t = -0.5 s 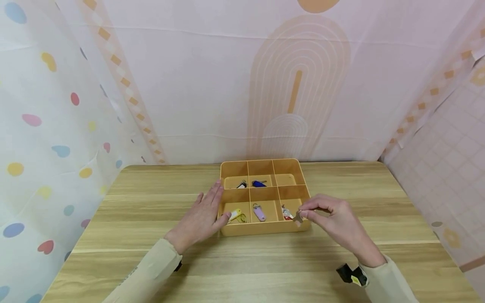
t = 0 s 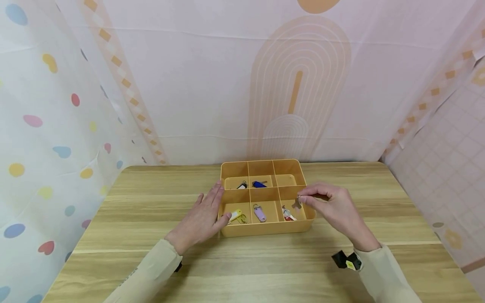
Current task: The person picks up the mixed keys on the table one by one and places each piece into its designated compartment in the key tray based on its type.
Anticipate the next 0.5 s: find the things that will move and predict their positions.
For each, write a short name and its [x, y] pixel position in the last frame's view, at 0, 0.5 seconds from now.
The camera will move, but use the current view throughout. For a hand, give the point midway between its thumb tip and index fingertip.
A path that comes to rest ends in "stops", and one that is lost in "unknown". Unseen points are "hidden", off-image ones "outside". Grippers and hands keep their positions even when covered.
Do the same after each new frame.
small silver key: [296, 205] [297, 192]
right hand: [287, 198] [287, 186]

